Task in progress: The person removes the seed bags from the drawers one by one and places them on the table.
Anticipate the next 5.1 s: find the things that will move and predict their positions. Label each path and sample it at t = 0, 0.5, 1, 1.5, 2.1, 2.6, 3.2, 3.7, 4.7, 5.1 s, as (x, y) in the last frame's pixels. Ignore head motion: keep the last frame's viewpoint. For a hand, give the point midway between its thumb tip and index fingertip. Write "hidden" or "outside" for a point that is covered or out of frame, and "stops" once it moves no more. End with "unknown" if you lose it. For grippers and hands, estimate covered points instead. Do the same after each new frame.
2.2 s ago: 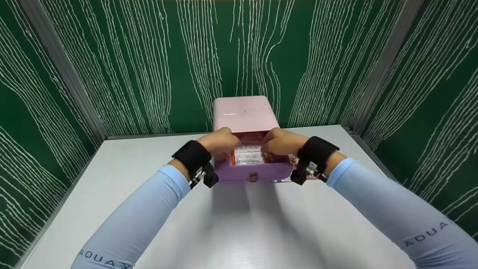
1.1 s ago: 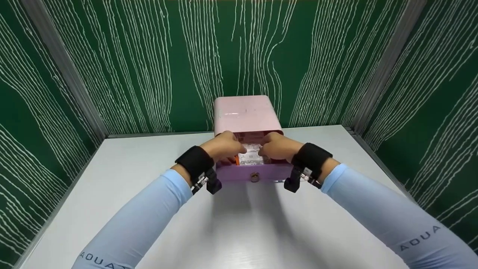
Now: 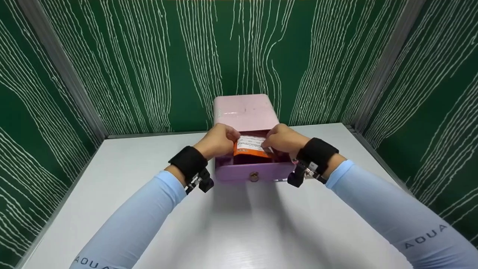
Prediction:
orange marigold seed packet: (252, 146) (253, 138) (252, 120) (246, 112) (258, 105) (291, 100) (318, 112) (330, 129) (338, 149) (339, 154)
left hand: (245, 142) (250, 134) (251, 118) (242, 114) (239, 105) (229, 116) (231, 122) stops
right hand: (274, 146) (272, 140) (278, 126) (268, 129) (274, 118) (305, 112) (334, 122) (349, 137) (366, 154) (365, 164)

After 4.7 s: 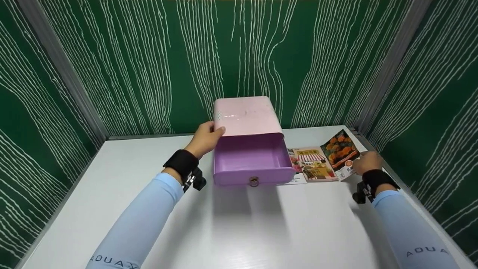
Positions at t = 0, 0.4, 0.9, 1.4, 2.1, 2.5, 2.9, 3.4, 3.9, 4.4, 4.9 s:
orange marigold seed packet: (341, 153) (342, 159) (342, 162) stops
right hand: (370, 157) (369, 168) (368, 175) (368, 171) (339, 143) (319, 136) (303, 137) (289, 156) (275, 184) (267, 188) (264, 188)

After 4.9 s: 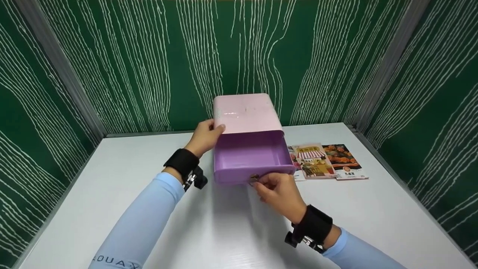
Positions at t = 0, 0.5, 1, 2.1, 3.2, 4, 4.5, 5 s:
purple drawer with ring pull: (253, 170) (253, 165) (251, 150) (249, 138) stops
light blue drawer with ring pull: hidden hidden (234, 162) (234, 162) (243, 156) (245, 156) (249, 166) (251, 184)
right hand: (264, 185) (262, 178) (262, 159) (258, 145) (257, 164) (256, 166) (258, 178) (260, 197)

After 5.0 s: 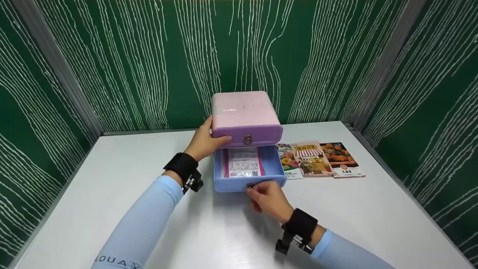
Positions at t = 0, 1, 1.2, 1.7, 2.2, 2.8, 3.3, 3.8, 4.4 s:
left hand: (232, 123) (227, 126) (222, 128) (218, 136) (230, 144) (239, 153) (244, 156) (240, 155) (245, 160)
right hand: (258, 195) (262, 203) (264, 203) (275, 175) (274, 151) (271, 161) (266, 168) (267, 163) (270, 160)

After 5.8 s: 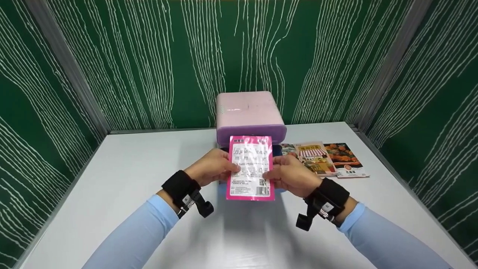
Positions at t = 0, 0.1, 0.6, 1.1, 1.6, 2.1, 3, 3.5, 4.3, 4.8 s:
pink aster seed packet: (250, 168) (250, 164) (255, 152) (263, 138) (250, 140) (254, 144) (256, 162) (267, 154) (313, 146) (310, 172)
left hand: (251, 167) (251, 163) (253, 152) (254, 146) (267, 147) (257, 143) (256, 149) (248, 137) (235, 120) (236, 123)
right hand: (270, 169) (269, 166) (270, 155) (280, 144) (276, 155) (264, 162) (273, 156) (283, 151) (327, 143) (326, 170)

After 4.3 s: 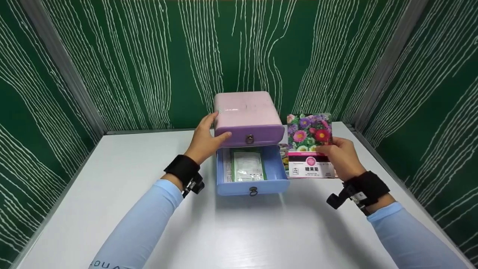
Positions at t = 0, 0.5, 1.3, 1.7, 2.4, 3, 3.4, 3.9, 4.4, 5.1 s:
pink aster seed packet: (311, 146) (308, 172) (302, 201) (302, 202) (305, 206) stops
left hand: (233, 120) (234, 123) (234, 123) (234, 123) (234, 122) (230, 121) (229, 120) (241, 142) (245, 153) (241, 154)
right hand: (325, 142) (324, 170) (317, 201) (318, 203) (324, 203) (306, 165) (289, 149) (276, 156) (270, 169) (270, 164)

